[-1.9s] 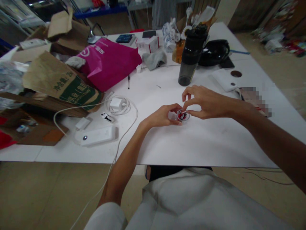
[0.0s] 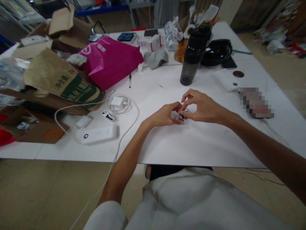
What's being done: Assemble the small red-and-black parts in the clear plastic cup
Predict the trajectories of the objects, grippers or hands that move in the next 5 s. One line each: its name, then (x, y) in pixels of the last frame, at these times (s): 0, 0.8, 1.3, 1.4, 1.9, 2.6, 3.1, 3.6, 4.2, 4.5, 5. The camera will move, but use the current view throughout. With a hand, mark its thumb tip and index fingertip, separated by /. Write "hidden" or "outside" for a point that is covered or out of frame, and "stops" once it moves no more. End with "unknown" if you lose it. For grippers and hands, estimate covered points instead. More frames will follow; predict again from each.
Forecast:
right hand: (183, 113)/(182, 114) (183, 113)/(182, 114) (185, 115)/(184, 116) (185, 115)/(185, 116) (184, 113)/(183, 115) (183, 114)/(182, 114) (187, 111)/(185, 111) (188, 111)/(185, 113) (184, 108)/(184, 109) (186, 107)/(186, 109) (186, 110)/(183, 114)

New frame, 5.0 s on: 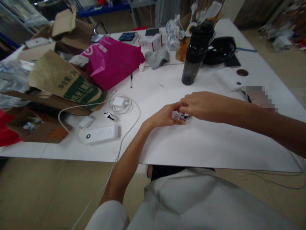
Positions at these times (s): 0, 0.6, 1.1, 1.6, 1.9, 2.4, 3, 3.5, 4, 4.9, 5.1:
right hand: (188, 111)/(185, 114) (187, 111)/(184, 114) (187, 110)/(185, 113) (187, 111)/(184, 113) (190, 108)/(187, 111) (188, 109)/(185, 113) (187, 111)/(185, 114) (187, 110)/(185, 113) (189, 108)/(185, 111) (186, 121)/(183, 119) (186, 120)/(184, 118)

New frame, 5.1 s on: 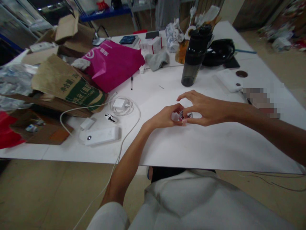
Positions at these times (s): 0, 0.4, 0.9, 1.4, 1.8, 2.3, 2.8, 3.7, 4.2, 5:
right hand: (186, 122)/(184, 119) (187, 116)/(183, 114) (186, 113)/(184, 113) (186, 111)/(183, 112) (186, 110)/(179, 112) (184, 110)/(178, 112) (190, 108)/(182, 112) (188, 111)/(185, 111) (185, 110)/(183, 111) (186, 113)/(182, 114)

